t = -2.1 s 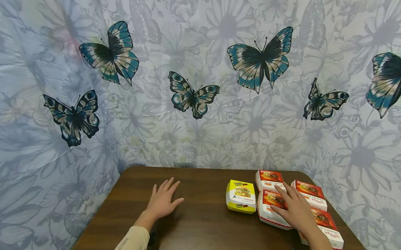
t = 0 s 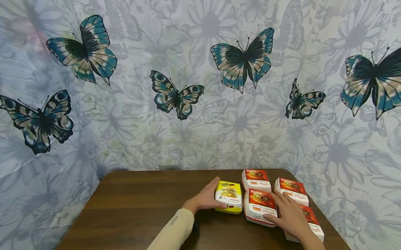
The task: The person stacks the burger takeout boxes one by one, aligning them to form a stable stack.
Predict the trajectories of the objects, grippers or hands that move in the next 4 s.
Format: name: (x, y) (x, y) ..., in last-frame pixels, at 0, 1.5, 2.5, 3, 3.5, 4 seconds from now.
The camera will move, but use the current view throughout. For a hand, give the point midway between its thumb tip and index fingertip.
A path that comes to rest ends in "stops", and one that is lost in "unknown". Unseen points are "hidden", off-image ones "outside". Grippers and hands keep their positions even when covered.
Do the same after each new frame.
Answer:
yellow burger box: (228, 197) (214, 207) (201, 211) stops
left hand: (224, 192) (210, 202) (195, 207) stops

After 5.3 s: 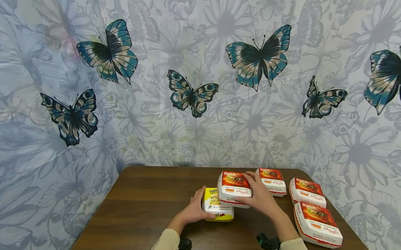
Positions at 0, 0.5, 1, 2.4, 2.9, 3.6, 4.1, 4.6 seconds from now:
yellow burger box: (217, 206) (219, 212) stops
red and white burger box: (235, 189) (223, 192) stops
left hand: (210, 201) (211, 201) (212, 201) (208, 199) (206, 193) (210, 186) stops
right hand: (238, 186) (227, 189) (223, 190) (224, 189) (233, 187) (261, 175) (270, 175) (270, 179)

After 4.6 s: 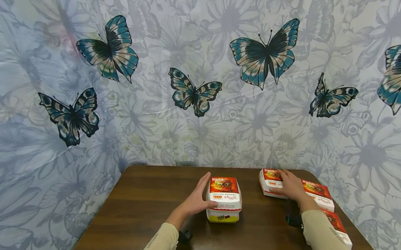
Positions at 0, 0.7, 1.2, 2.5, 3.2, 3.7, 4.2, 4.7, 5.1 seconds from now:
red and white burger box: (274, 183) (275, 183) (275, 183) (268, 182) (258, 170) (240, 171) (228, 178) (224, 181) (224, 181)
right hand: (275, 181) (276, 181) (277, 181) (272, 179) (262, 167) (245, 169) (231, 176) (228, 178) (226, 178)

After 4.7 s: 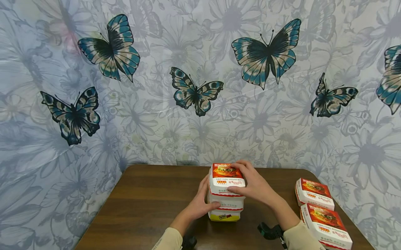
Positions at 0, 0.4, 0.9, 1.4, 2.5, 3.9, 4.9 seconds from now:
left hand: (217, 189) (217, 189) (215, 189) (215, 190) (213, 184) (210, 180) (210, 179)
right hand: (230, 177) (228, 177) (228, 178) (228, 179) (236, 179) (295, 196) (332, 224)

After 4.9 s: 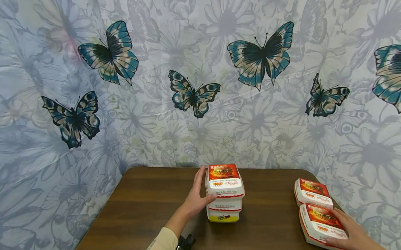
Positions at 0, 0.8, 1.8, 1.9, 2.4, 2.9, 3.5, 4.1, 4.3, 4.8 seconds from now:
red and white burger box: (323, 226) (323, 226) (291, 189) (287, 184) (272, 167) (250, 160) (234, 163) (228, 164) stops
right hand: (331, 221) (330, 222) (296, 185) (291, 179) (277, 165) (255, 156) (237, 159) (231, 160) stops

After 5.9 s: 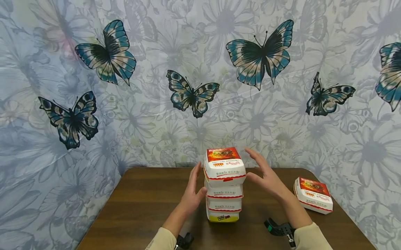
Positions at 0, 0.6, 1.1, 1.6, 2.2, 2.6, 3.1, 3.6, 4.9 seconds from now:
red and white burger box: (313, 195) (313, 195) (313, 195) (313, 194) (312, 196) (310, 200) (307, 193) (294, 172) (252, 145)
left hand: (203, 175) (200, 164) (201, 162) (204, 164) stops
right hand: (248, 163) (286, 168) (319, 180) (320, 187) (319, 193) (317, 196) (313, 187) (299, 162) (256, 135)

